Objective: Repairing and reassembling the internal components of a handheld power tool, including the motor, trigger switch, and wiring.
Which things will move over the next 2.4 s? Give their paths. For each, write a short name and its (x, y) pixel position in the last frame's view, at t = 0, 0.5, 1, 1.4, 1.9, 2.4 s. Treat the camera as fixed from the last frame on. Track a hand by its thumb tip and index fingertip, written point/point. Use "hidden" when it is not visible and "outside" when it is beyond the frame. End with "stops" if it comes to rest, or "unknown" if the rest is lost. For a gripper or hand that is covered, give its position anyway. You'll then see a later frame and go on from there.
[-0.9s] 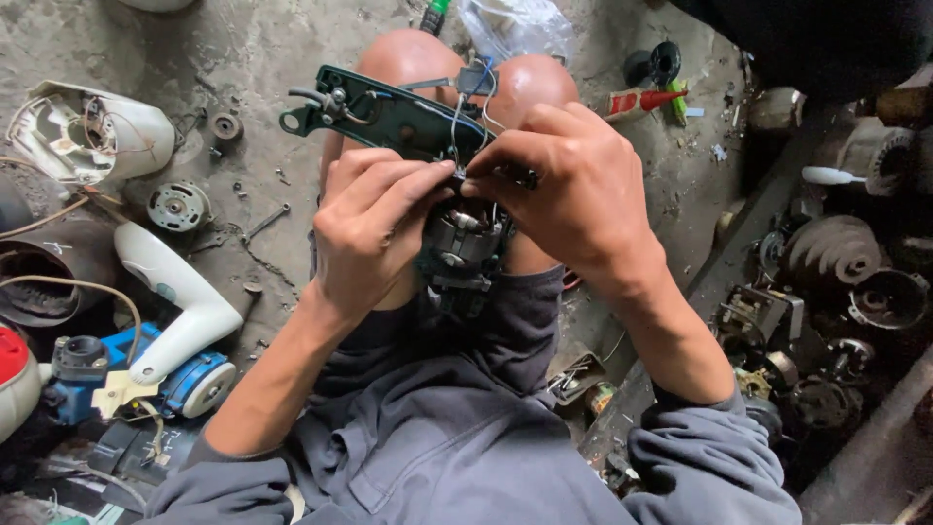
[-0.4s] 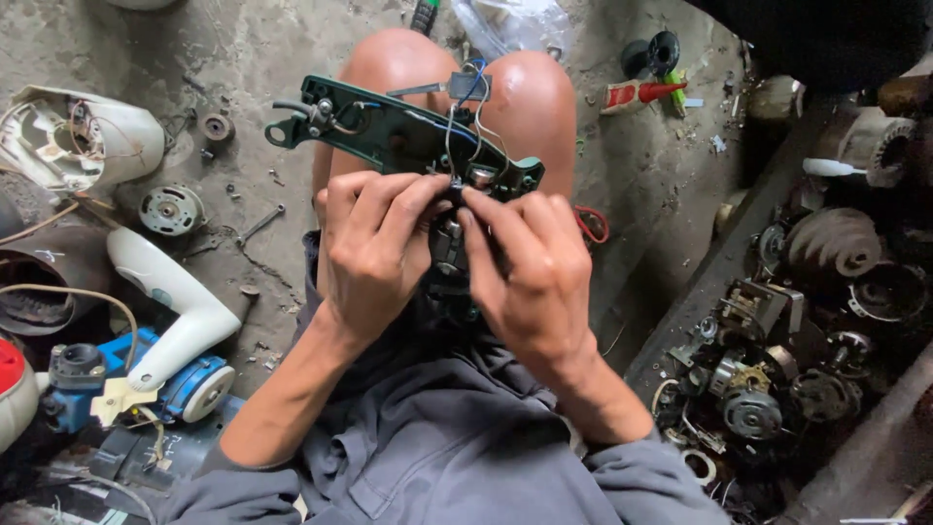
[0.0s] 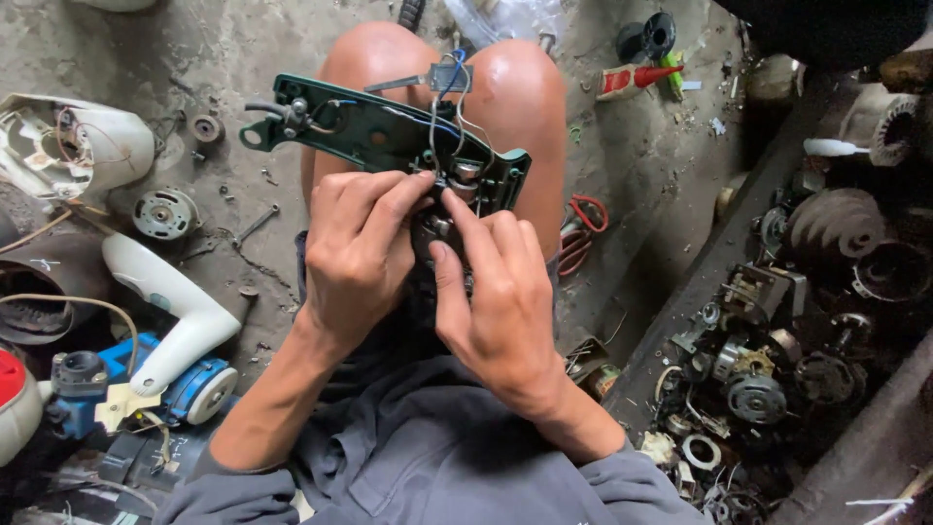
green power tool housing with motor and wiring: (411, 152) (417, 149) (419, 145) (408, 156) (429, 164) (438, 171)
left hand: (410, 209)/(427, 172) (436, 203)/(442, 168) (435, 203)/(443, 172) (366, 232)/(368, 200) (435, 233)/(413, 199) (482, 195)/(468, 202)
right hand: (442, 246)/(443, 191) (420, 236)/(429, 181) (431, 246)/(438, 193) (456, 254)/(448, 202) (510, 178)/(512, 140) (522, 152)/(504, 133)

